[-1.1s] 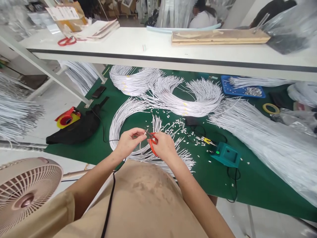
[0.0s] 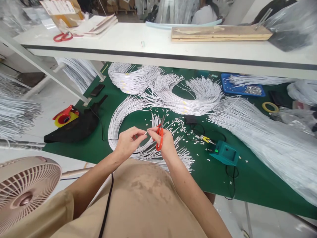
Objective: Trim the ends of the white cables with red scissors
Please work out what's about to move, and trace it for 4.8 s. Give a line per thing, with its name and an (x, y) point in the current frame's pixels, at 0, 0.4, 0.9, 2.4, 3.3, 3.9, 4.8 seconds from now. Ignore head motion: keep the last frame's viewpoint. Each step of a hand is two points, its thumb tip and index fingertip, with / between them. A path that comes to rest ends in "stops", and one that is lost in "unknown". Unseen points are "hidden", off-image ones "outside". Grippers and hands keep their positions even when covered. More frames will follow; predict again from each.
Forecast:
red scissors: (160, 134) (159, 136) (179, 140) (195, 189) (195, 188) (195, 189) (191, 189)
bunch of white cables: (181, 159) (181, 159) (181, 159) (181, 159) (181, 159) (181, 159) (198, 159)
left hand: (145, 135)/(146, 135) (146, 136)/(148, 139) (148, 135)/(148, 133) (154, 145)/(155, 141) (165, 155)/(168, 151) (161, 143)/(162, 138) (160, 168)/(156, 166)
right hand: (149, 131)/(148, 130) (148, 131)/(147, 132) (174, 133)/(171, 136) (195, 185)/(193, 191) (195, 185)/(193, 191) (194, 185)/(192, 191) (189, 181)/(188, 189)

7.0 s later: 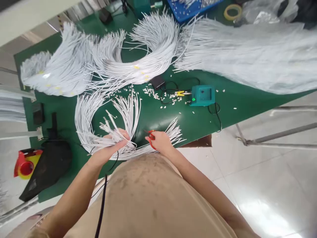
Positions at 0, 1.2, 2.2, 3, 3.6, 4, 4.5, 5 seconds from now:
red scissors: (151, 138) (135, 139) (139, 132) (141, 136) (142, 138) (143, 139) (143, 139) (139, 131)
bunch of white cables: hidden (110, 153) (103, 137) (108, 137) (109, 140) (116, 140) (109, 142) (104, 143)
right hand: (148, 138)/(151, 141) (123, 141)/(129, 142) (132, 133)/(143, 135) (135, 135)/(144, 136) (138, 137)/(147, 140) (146, 136)/(151, 141) (144, 136)/(150, 140) (127, 136)/(123, 138)

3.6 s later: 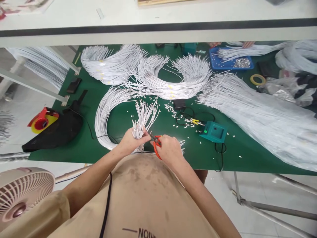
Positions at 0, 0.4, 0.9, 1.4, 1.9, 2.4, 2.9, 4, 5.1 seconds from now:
red scissors: (156, 143) (157, 145) (157, 144) (163, 137) (163, 138) (162, 137) (172, 132) (155, 138) (155, 137)
bunch of white cables: (138, 132) (141, 135) (137, 134) (137, 133) (138, 133) (138, 133) (139, 131) (135, 125) (134, 125)
single white cable: hidden hidden hidden (148, 137) (149, 136) (149, 135) (157, 139) (165, 129) hidden
left hand: (150, 137)/(146, 137) (150, 138)/(146, 137) (150, 138)/(146, 138) (150, 138)/(144, 137) (151, 138)/(146, 138) (151, 138)/(145, 137) (152, 136)/(153, 132) (149, 131)/(143, 131) (149, 132)/(142, 131)
right hand: (154, 141)/(159, 147) (160, 144)/(162, 149) (159, 143)/(161, 148) (152, 136)/(148, 136) (153, 135)/(151, 134) (154, 135)/(151, 135) (164, 126)/(163, 128) (146, 136)/(146, 136) (153, 136)/(157, 139)

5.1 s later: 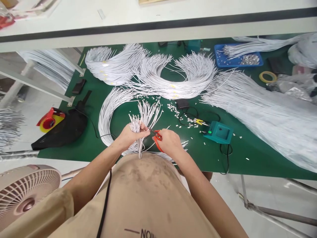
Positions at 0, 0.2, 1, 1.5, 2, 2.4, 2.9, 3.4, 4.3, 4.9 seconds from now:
red scissors: (157, 138) (156, 137) (160, 138) (161, 131) (160, 131) (161, 132) (157, 131) (161, 132) (153, 137) (154, 137)
left hand: (150, 133)/(143, 131) (149, 132)/(143, 130) (148, 131)/(141, 130) (149, 132)/(143, 132) (150, 132)/(143, 133) (150, 131)/(143, 131) (148, 132)/(147, 124) (147, 131)/(146, 124) (148, 132)/(143, 129) (148, 133)/(142, 128)
right hand: (155, 136)/(159, 140) (155, 136)/(159, 141) (152, 135)/(157, 139) (152, 129)/(149, 129) (152, 127)/(149, 128) (151, 128)/(149, 131) (155, 125)/(151, 125) (150, 127)/(152, 132) (151, 134)/(155, 138) (154, 136)/(158, 139)

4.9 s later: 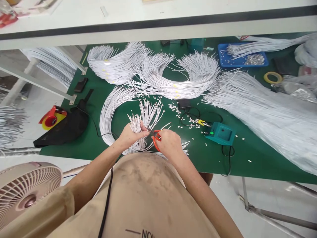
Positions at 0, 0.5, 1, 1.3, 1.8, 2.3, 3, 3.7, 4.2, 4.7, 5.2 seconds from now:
red scissors: (155, 138) (156, 138) (162, 137) (162, 131) (161, 132) (159, 131) (159, 136) (153, 136) (161, 131) (162, 129) (167, 124)
left hand: (149, 133)/(144, 128) (148, 134)/(144, 131) (149, 132)/(143, 129) (149, 133)/(144, 130) (149, 133)/(144, 129) (148, 130)/(143, 128) (147, 128)/(148, 123) (146, 129)/(146, 125) (148, 130)/(144, 124) (146, 129)/(140, 129) (146, 127)/(146, 123)
right hand: (155, 136)/(159, 139) (156, 138)/(160, 141) (155, 134)/(157, 137) (151, 128)/(150, 129) (152, 129)/(150, 128) (151, 129)/(152, 133) (154, 132)/(154, 135) (151, 135)/(154, 138) (151, 128)/(149, 128) (155, 125)/(154, 126) (160, 119)/(158, 117)

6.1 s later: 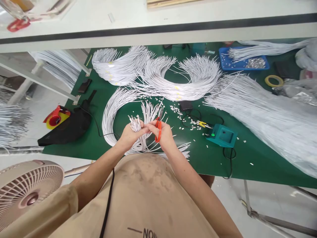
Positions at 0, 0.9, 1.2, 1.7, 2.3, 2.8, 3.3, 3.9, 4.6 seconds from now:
red scissors: (158, 128) (154, 133) (155, 133) (159, 128) (159, 129) (164, 125) (157, 128) (153, 132) (162, 129)
right hand: (150, 124)/(148, 125) (153, 133)/(157, 135) (155, 133)/(158, 136) (150, 125)/(148, 124) (151, 124)/(150, 126) (160, 118)/(158, 117) (146, 123)/(145, 125) (151, 130)/(155, 134) (152, 125)/(152, 127)

